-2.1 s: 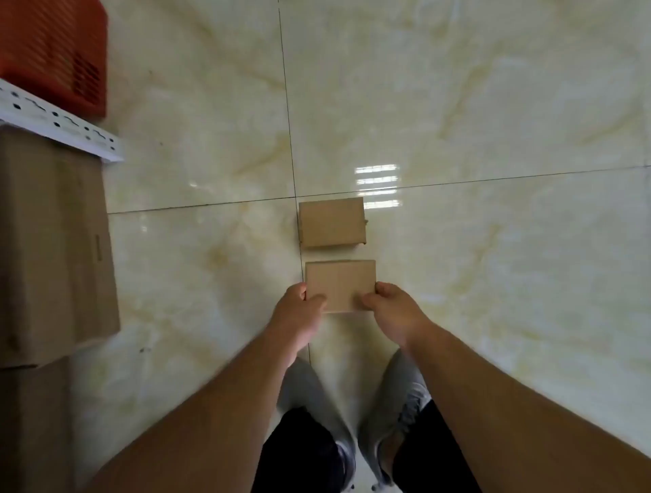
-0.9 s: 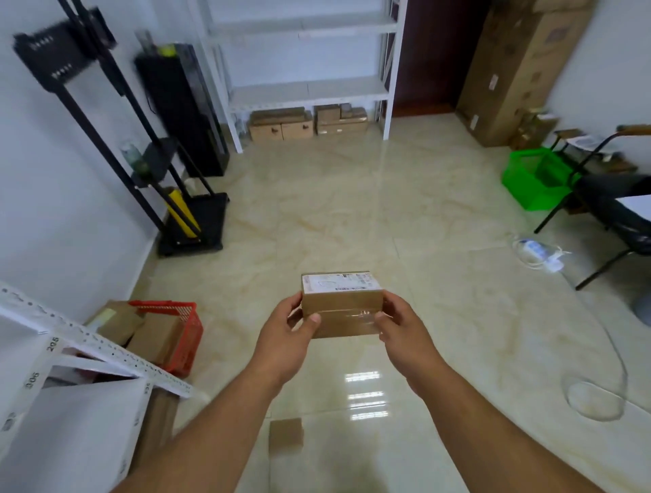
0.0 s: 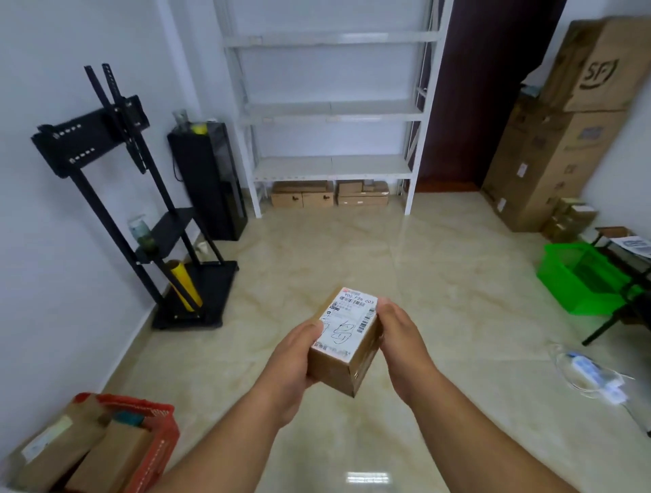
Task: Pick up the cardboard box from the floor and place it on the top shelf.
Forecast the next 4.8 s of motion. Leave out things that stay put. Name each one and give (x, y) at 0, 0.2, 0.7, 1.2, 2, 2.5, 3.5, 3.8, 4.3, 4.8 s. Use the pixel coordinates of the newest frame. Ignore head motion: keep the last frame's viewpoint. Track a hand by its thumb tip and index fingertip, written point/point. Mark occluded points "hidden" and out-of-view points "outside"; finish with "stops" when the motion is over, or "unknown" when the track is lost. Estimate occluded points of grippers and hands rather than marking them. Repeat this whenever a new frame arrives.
small cardboard box with white label: (346, 340) (343, 265) (328, 187) (285, 135) (280, 91) (262, 71) (262, 27) (255, 21) (258, 24) (261, 28)
left hand: (319, 325)/(334, 320) (323, 257)/(332, 255) (335, 191)/(325, 181) (289, 136)/(279, 127) (282, 93)/(277, 87) (262, 72)/(258, 69) (261, 26)/(260, 23) (254, 19)/(254, 18) (257, 21)/(257, 23) (261, 26)/(257, 28)
right hand: (376, 299)/(361, 302) (369, 265)/(364, 254) (349, 180)/(334, 181) (292, 131)/(293, 127) (284, 93)/(284, 87) (265, 71)/(266, 66) (265, 25)/(266, 20) (258, 19)/(258, 16) (260, 22)/(260, 21) (263, 26)/(266, 30)

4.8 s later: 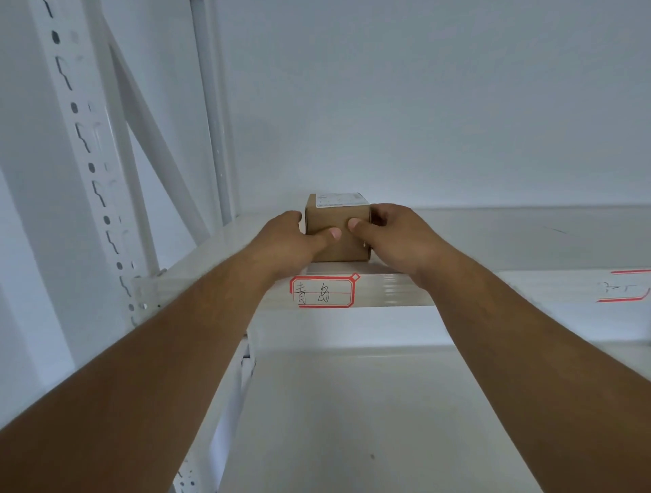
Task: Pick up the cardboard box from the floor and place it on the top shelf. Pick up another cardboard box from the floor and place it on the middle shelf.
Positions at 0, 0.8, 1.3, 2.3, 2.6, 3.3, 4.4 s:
left hand: (344, 225)/(314, 219) (330, 235)/(325, 219) (333, 217)/(307, 191) unknown
right hand: (352, 220)/(353, 230) (357, 236)/(346, 233) (371, 233)/(385, 240) unknown

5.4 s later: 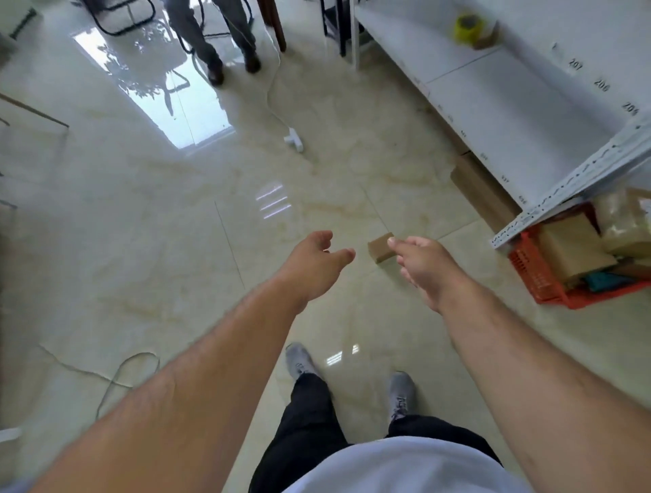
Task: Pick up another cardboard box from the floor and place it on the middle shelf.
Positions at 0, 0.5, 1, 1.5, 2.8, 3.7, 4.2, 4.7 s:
small taped cardboard box with white label: (381, 248) (381, 248) (381, 248) (381, 248) (381, 248) (393, 242) (455, 191) (505, 180)
left hand: (351, 246)/(328, 229) (298, 152)/(294, 144) (349, 96)/(348, 91) (404, 88)/(413, 88) (407, 218)/(416, 221) (405, 229)/(404, 236) (478, 153)/(489, 160) (546, 120)/(562, 137)
right hand: (388, 237)/(398, 249) (348, 173)/(354, 186) (381, 129)/(384, 153) (420, 133)/(416, 154) (385, 237)/(378, 235) (381, 237)/(387, 239) (430, 174)/(443, 187) (468, 169)/(472, 171)

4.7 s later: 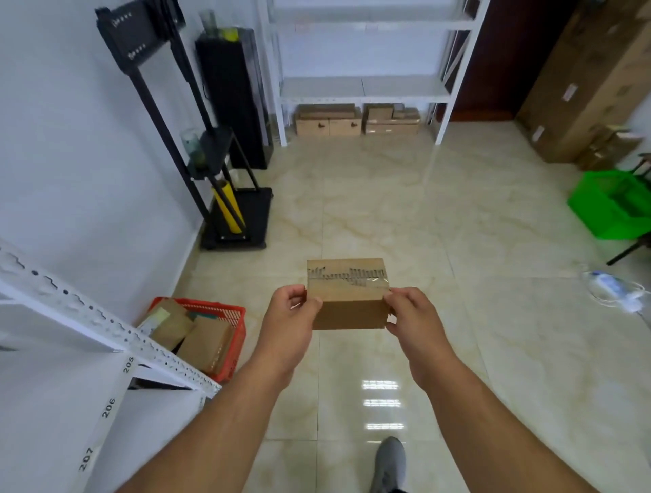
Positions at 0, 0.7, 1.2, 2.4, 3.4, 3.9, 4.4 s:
small taped cardboard box with white label: (348, 294) (403, 199) (373, 149) (363, 56) (341, 12) (328, 4) outside
left hand: (317, 294)/(310, 285) (380, 193)/(375, 186) (350, 134)/(335, 141) (349, 52)/(354, 51) (329, 8)/(333, 12) outside/(321, 4) outside
right hand: (388, 293)/(381, 295) (437, 192)/(433, 190) (405, 135)/(397, 132) (379, 53)/(367, 49) (353, 9)/(343, 5) (338, 2)/outside outside

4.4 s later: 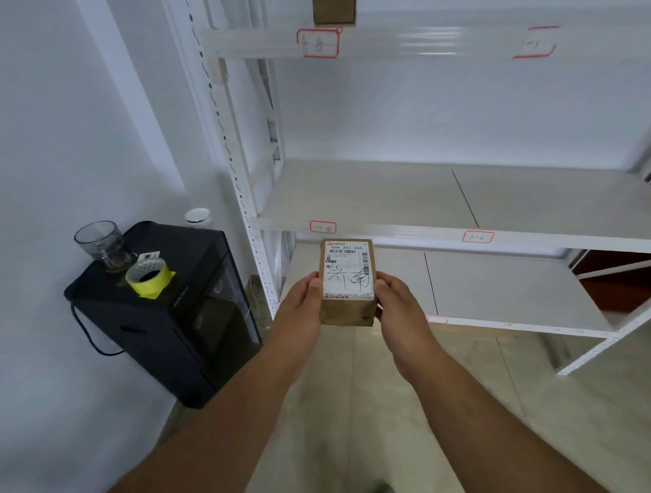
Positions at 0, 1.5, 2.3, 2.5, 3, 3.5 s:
small taped cardboard box with white label: (347, 282) (329, 178) (332, 184) (331, 181) (330, 176) (332, 170)
left hand: (316, 277)/(327, 270) (313, 184)/(322, 178) (317, 187)/(321, 186) (315, 188)/(315, 186) (318, 192)/(324, 179) (320, 181)/(328, 170)
right hand: (380, 285)/(366, 271) (346, 182)/(333, 176) (346, 187)/(338, 186) (347, 189)/(341, 186) (338, 186)/(333, 179) (339, 179)/(335, 173)

